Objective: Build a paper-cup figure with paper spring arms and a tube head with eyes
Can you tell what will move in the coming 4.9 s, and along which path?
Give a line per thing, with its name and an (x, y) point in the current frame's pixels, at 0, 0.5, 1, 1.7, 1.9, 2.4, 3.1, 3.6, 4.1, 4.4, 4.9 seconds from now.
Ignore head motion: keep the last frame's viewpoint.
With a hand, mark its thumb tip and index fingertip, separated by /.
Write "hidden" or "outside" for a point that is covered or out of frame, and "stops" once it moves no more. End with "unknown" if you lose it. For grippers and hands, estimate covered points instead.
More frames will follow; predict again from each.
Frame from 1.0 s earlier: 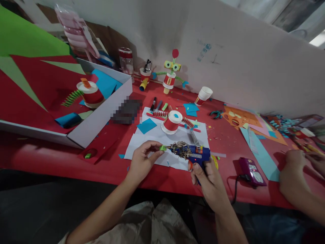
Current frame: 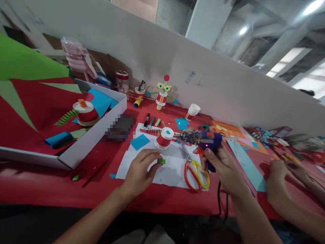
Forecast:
green folded paper spring: (161, 161) (171, 149) (169, 148) (168, 148) (168, 148) (168, 148) (164, 149) (175, 151) (171, 131) stops
blue hot glue gun: (207, 140) (191, 129) (189, 129) (189, 128) (189, 127) (208, 124) (207, 148) stops
left hand: (160, 162)/(164, 160) (164, 148)/(170, 147) (162, 147)/(168, 144) (162, 146)/(169, 144) (162, 146)/(169, 144) (162, 146)/(169, 144) (163, 150)/(161, 150) (170, 157)/(168, 152) unknown
right hand: (204, 149)/(202, 150) (188, 134)/(190, 136) (187, 133)/(188, 136) (187, 132)/(187, 132) (187, 131)/(187, 131) (206, 125)/(206, 131) (200, 149)/(202, 148) (179, 152)/(178, 146) (173, 130)/(169, 127) (172, 131)/(166, 128) (171, 131)/(166, 128)

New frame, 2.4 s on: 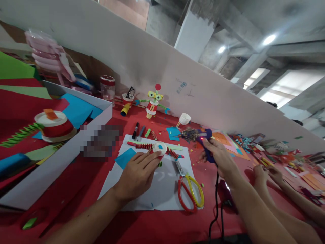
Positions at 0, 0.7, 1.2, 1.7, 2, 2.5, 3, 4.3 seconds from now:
green folded paper spring: (160, 163) (156, 166) (169, 169) (163, 144) (162, 144) (162, 144) (161, 145) hidden
blue hot glue gun: (202, 137) (200, 161) (202, 162) stops
left hand: (154, 164)/(162, 162) (156, 170)/(153, 170) (165, 179)/(162, 172) unknown
right hand: (201, 139)/(200, 144) (194, 164)/(196, 162) (174, 173)/(173, 165) (166, 145)/(161, 141) (164, 145)/(159, 142) (164, 146)/(159, 142) (165, 147)/(159, 142) (170, 151)/(156, 149)

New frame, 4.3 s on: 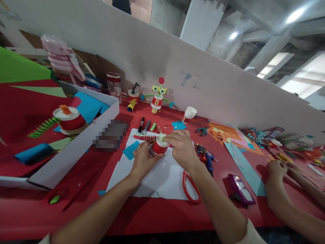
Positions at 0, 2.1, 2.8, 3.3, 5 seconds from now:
left hand: (161, 153)/(155, 143) (140, 155)/(146, 141) (124, 148)/(131, 147) (133, 149)/(133, 145) (127, 152)/(136, 152)
right hand: (174, 143)/(159, 142) (173, 179)/(163, 185) (174, 179)/(164, 186) (189, 182)/(182, 173) (179, 199)/(166, 194)

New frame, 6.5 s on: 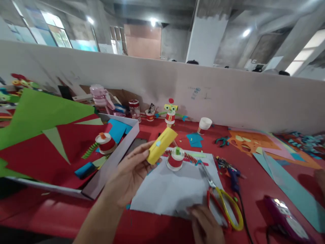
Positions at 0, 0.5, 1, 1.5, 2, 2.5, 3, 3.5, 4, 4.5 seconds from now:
yellow paper tube: (162, 146) (181, 196) (174, 202) (176, 200) (176, 202) (174, 197) (172, 198) (173, 185) (172, 181) (172, 181)
left hand: (152, 149)/(155, 142) (172, 210)/(170, 181) (170, 208)/(165, 183) (171, 205)/(169, 190) (173, 203)/(173, 192) (168, 197)/(169, 188) (166, 199)/(167, 191) (168, 185)/(171, 179) (149, 164)/(150, 159) (146, 163)/(147, 162)
right hand: (194, 215)/(186, 210) (196, 202)/(196, 186) (187, 214)/(189, 196) (186, 210)/(188, 199) (183, 205)/(183, 195) (190, 200)/(187, 188) (187, 201)/(180, 208) (194, 196)/(188, 195) (192, 198)/(186, 200) (192, 199)/(186, 201)

